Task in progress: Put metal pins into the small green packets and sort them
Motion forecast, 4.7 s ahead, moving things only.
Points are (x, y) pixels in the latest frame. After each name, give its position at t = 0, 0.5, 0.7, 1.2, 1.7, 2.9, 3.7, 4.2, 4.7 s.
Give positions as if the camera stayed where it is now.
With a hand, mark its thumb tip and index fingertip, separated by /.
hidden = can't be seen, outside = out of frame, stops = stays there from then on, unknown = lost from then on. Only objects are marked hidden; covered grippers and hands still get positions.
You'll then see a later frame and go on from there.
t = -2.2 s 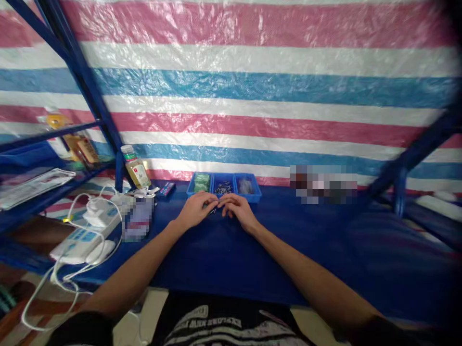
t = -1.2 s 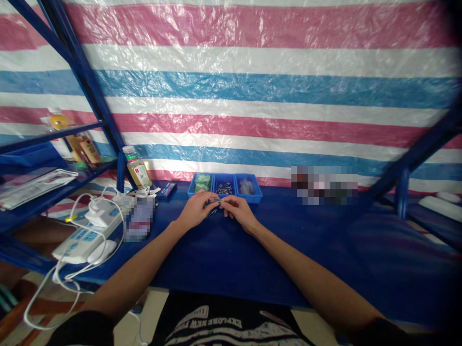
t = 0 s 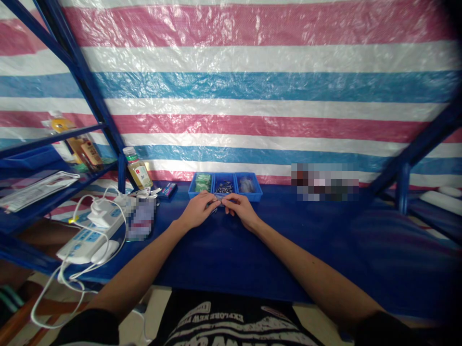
small clear plastic bag: (220, 201) (235, 183) (246, 183) (247, 184) (247, 184) hidden hidden hidden hidden
left hand: (220, 203)/(216, 208) (215, 199)/(214, 201) (213, 199)/(212, 201) (208, 202)/(207, 203) (212, 210)/(210, 207) (215, 208)/(215, 206) (219, 208)/(218, 210) stops
right hand: (223, 201)/(224, 204) (242, 187)/(242, 185) (252, 185)/(250, 177) (235, 202)/(225, 202) (221, 215)/(216, 212) (226, 209)/(227, 211) (225, 206)/(222, 207) stops

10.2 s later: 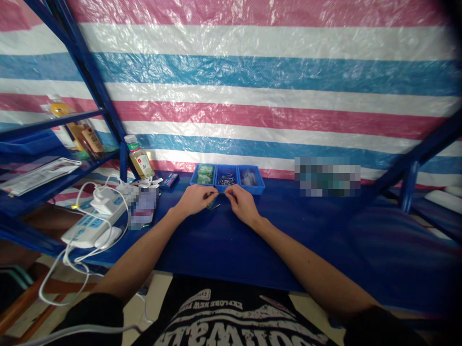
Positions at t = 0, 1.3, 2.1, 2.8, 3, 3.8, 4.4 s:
thin metal pin: (222, 193) (220, 197) (221, 198) (222, 194) (229, 186) hidden hidden
left hand: (217, 195)/(218, 196) (219, 201)/(219, 203) (219, 200)/(219, 202) (218, 195)/(217, 196) (218, 198)/(216, 199) (219, 208)/(218, 208) (219, 207)/(217, 207)
right hand: (228, 195)/(225, 196) (223, 200)/(221, 202) (224, 199)/(223, 202) (228, 195)/(225, 198) (233, 189)/(232, 192) (241, 182)/(238, 182) (237, 185)/(234, 185)

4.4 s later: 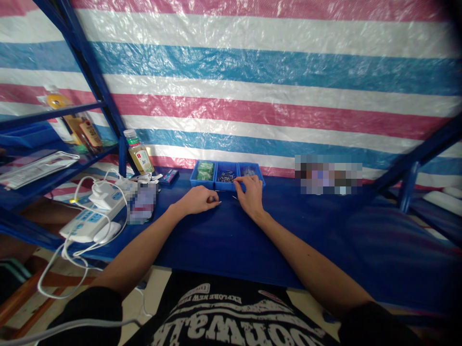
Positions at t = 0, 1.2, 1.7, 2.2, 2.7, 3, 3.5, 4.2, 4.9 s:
right hand: (237, 182)/(234, 182) (231, 201)/(231, 202) (228, 201)/(226, 202) (231, 189)/(226, 189) (237, 184)/(234, 185) (238, 181)/(238, 185) (234, 185)/(231, 184) (222, 201)/(221, 203) (224, 198)/(223, 199)

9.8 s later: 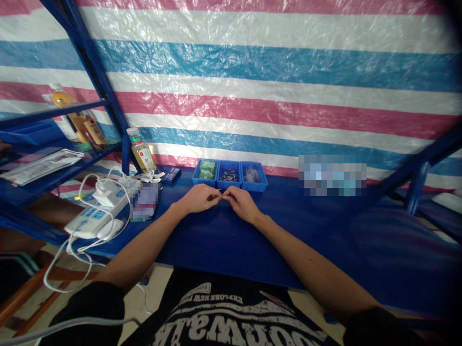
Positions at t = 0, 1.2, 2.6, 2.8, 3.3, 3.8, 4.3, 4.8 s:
thin metal pin: (222, 196) (238, 178) hidden hidden hidden hidden hidden hidden
left hand: (220, 199)/(218, 203) (214, 192)/(215, 190) (209, 195)/(210, 195) (210, 194)/(211, 195) (218, 196)/(219, 195) stops
right hand: (225, 197)/(224, 200) (242, 180)/(240, 180) (225, 195)/(220, 198) (224, 197)/(220, 199) (220, 197)/(220, 200) (222, 195)/(221, 200) stops

